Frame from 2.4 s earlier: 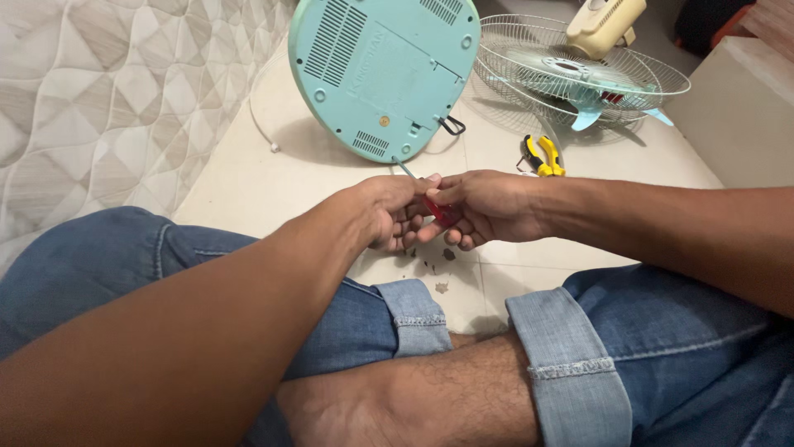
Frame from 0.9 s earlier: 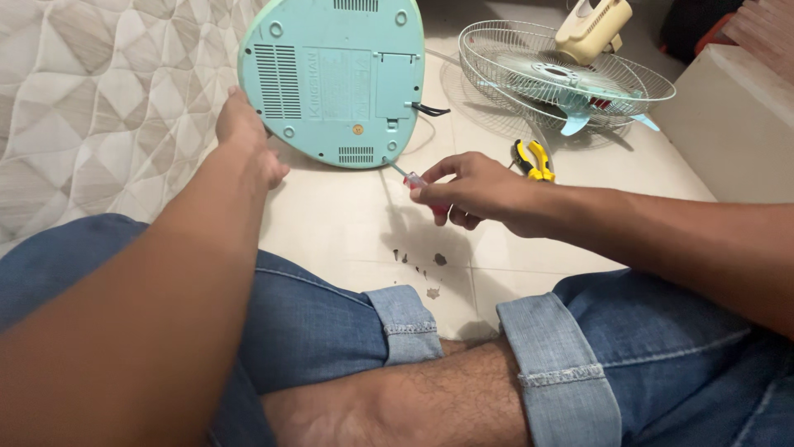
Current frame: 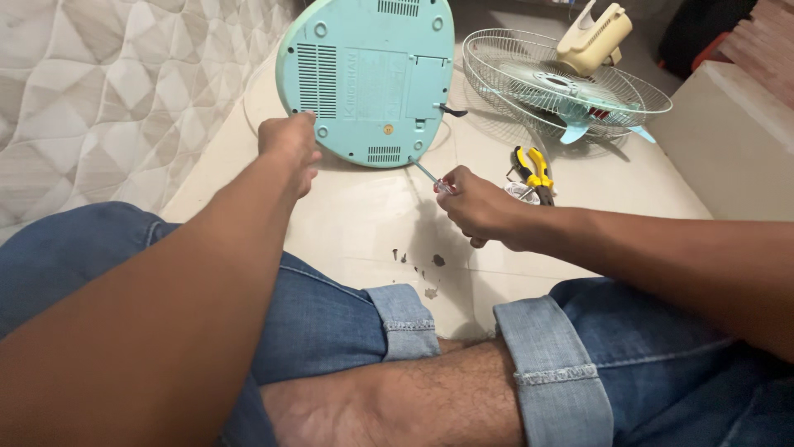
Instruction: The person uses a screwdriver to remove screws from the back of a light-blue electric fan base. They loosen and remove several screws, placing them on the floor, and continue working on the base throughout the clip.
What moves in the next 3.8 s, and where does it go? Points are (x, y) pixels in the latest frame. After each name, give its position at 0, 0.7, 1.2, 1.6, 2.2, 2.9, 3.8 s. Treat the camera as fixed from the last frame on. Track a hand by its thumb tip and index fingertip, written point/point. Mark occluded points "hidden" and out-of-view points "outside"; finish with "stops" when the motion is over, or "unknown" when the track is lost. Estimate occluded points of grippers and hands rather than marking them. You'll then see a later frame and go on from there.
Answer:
light-blue fan base: (365, 77) (416, 64) (393, 67) (371, 71) (372, 68) (373, 69) (357, 76)
left hand: (312, 114)/(309, 127) (337, 115)/(337, 118) (339, 103)/(327, 110) (302, 95)/(265, 88) (300, 100)/(292, 98) (312, 111)/(296, 103) (298, 117)/(282, 109)
right hand: (441, 197)/(446, 193) (450, 169)/(428, 195) (445, 171)/(429, 198) (444, 170)/(431, 195) (451, 182)/(441, 193) (448, 181)/(446, 197) (433, 184)/(429, 203)

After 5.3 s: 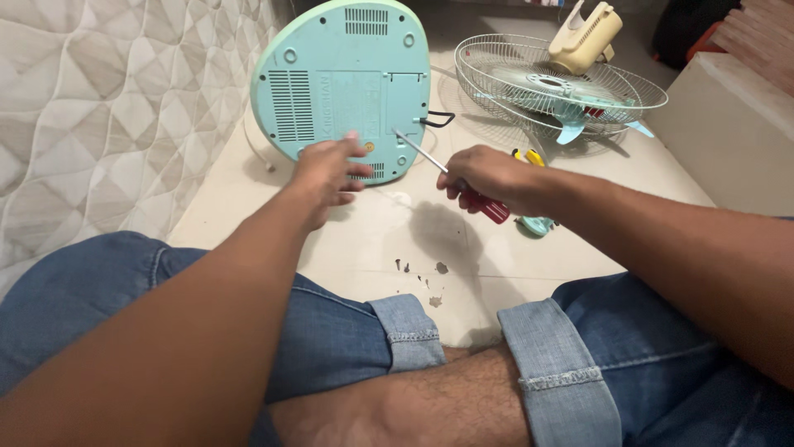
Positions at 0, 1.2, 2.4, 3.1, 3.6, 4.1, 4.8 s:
light-blue fan base: (341, 92) (341, 92) (341, 92) (323, 106) stops
red-handled screwdriver: (463, 187) (529, 152) (517, 152) (501, 161) (473, 165) (463, 171) (428, 157)
small metal screw: hidden hidden hidden hidden (416, 161) (399, 152) (375, 140)
left hand: (351, 138)/(360, 158) (387, 168)/(384, 188) (307, 143)/(306, 176) (240, 126)/(256, 138) (405, 159)/(410, 170) (397, 150)/(396, 155) (368, 139)/(371, 142)
right hand: (442, 175)/(440, 189) (517, 170)/(523, 166) (509, 168)/(516, 167) (454, 145)/(458, 149) (426, 157)/(428, 155) (420, 153)/(418, 160) (423, 156)/(429, 175)

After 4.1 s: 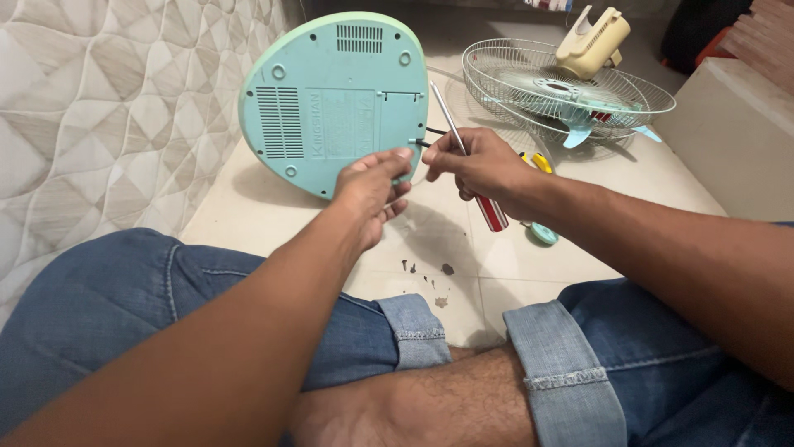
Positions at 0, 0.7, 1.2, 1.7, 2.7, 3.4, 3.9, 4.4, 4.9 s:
red-handled screwdriver: (473, 175) (438, 161) (435, 171) (466, 208) (467, 213) (459, 221) (463, 190) (470, 177) (474, 184)
small metal screw: (409, 156) (386, 143) (388, 161) (388, 172) (392, 171) hidden hidden hidden hidden
left hand: (408, 153)/(406, 158) (379, 142)/(382, 145) (384, 159)/(387, 165) (385, 165)/(385, 173) (393, 164)/(392, 176) (403, 157)/(407, 171) (424, 129)/(436, 140) (441, 161)/(450, 193) (494, 186)/(500, 199)
right hand: (430, 156)/(428, 164) (434, 159)/(439, 179) (434, 175)/(451, 176) (426, 184)/(435, 197) (424, 192)/(434, 197) (423, 189)/(429, 194) (443, 147)/(440, 159) (443, 143)/(437, 152) (455, 145)/(435, 162)

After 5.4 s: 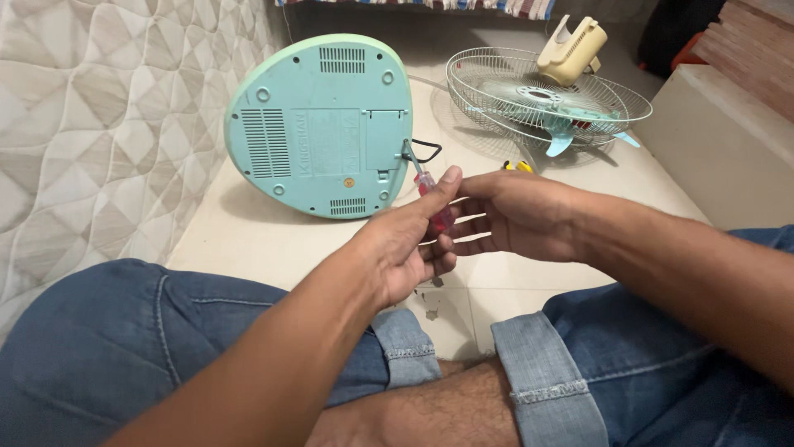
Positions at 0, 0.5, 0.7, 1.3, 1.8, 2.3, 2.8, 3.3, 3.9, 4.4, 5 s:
red-handled screwdriver: (431, 195) (431, 185) (434, 196) (436, 198) (438, 187) (436, 185) (440, 182) (441, 185) (433, 184) (435, 192) (436, 185)
left hand: (457, 170)/(455, 208) (418, 175)/(460, 193) (423, 183)/(449, 196) (433, 173)/(449, 207) (433, 178)/(448, 193) (428, 168)/(440, 194) (430, 181)/(443, 187) (431, 173)/(443, 197) (430, 162)/(439, 191) (435, 165)/(436, 210) (435, 164)/(440, 197)
right hand: (454, 177)/(433, 203) (443, 170)/(425, 186) (441, 173)/(420, 190) (435, 167)/(425, 190) (439, 154)/(425, 185) (436, 157)/(419, 183) (443, 153)/(421, 179) (438, 155)/(419, 185) (439, 154)/(421, 187) (433, 162)/(418, 186) (437, 155)/(419, 188)

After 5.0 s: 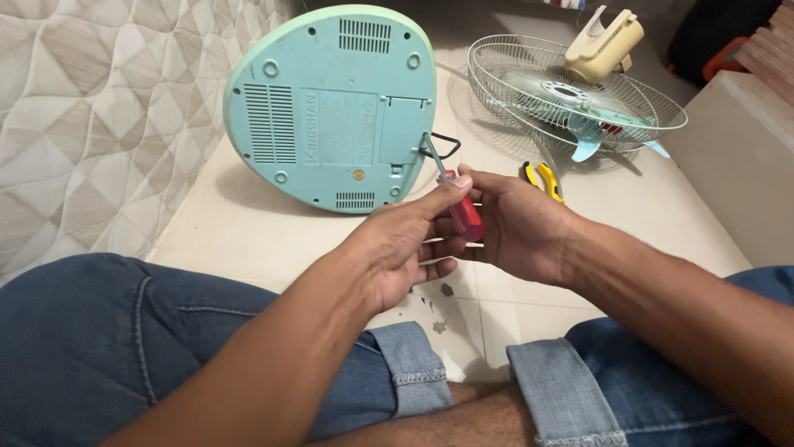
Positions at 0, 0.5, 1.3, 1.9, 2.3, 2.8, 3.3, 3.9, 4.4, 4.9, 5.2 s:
light-blue fan base: (330, 109) (330, 109) (326, 108) (308, 107) (305, 108) (314, 112) (314, 112) (314, 112) (314, 112) (314, 112) (325, 114)
red-handled screwdriver: (458, 199) (455, 208) (449, 213) (443, 226) (443, 221) (443, 221) (440, 225) (440, 226) (453, 211) (455, 204) (445, 155)
left hand: (461, 177)/(461, 212) (422, 177)/(441, 214) (337, 176)/(291, 176) (311, 171)/(288, 174) (359, 172)/(367, 177) (347, 161)/(370, 175) (341, 161)/(366, 175) (355, 147)/(384, 169) (423, 164)/(447, 177) (344, 189)/(353, 185) (260, 180)/(276, 176)
right hand: (461, 165)/(438, 200) (459, 179)/(439, 198) (454, 190)/(437, 209) (442, 200)/(428, 222) (446, 195)/(431, 215) (447, 195)/(428, 215) (443, 200)/(426, 224) (441, 202)/(422, 220) (455, 185)/(435, 204) (463, 176)/(444, 197) (455, 141)/(437, 150)

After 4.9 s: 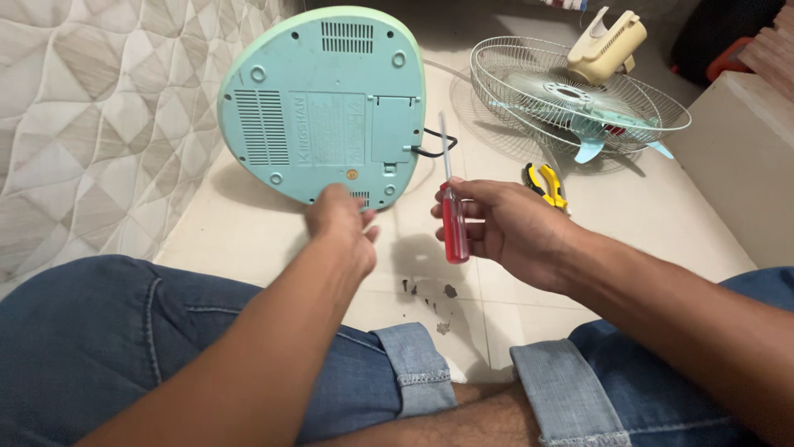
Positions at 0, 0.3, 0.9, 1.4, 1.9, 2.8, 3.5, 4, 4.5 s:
red-handled screwdriver: (452, 206) (442, 157) (431, 165) (471, 206) (454, 215) (441, 207) stops
left hand: (343, 192)/(352, 188) (259, 184)/(275, 180) (219, 176)/(250, 169) (399, 187)/(412, 194) (442, 189)/(458, 203) (434, 180)/(440, 200) (425, 172)/(432, 200) (431, 164)/(436, 200) (427, 169)/(433, 203)
right hand: (460, 178)/(441, 199) (452, 143)/(434, 152) (439, 144)/(417, 158) (477, 177)/(457, 199) (462, 182)/(438, 208) (451, 176)/(426, 212) (454, 181)/(426, 207) (447, 186)/(432, 212) (446, 183)/(430, 216)

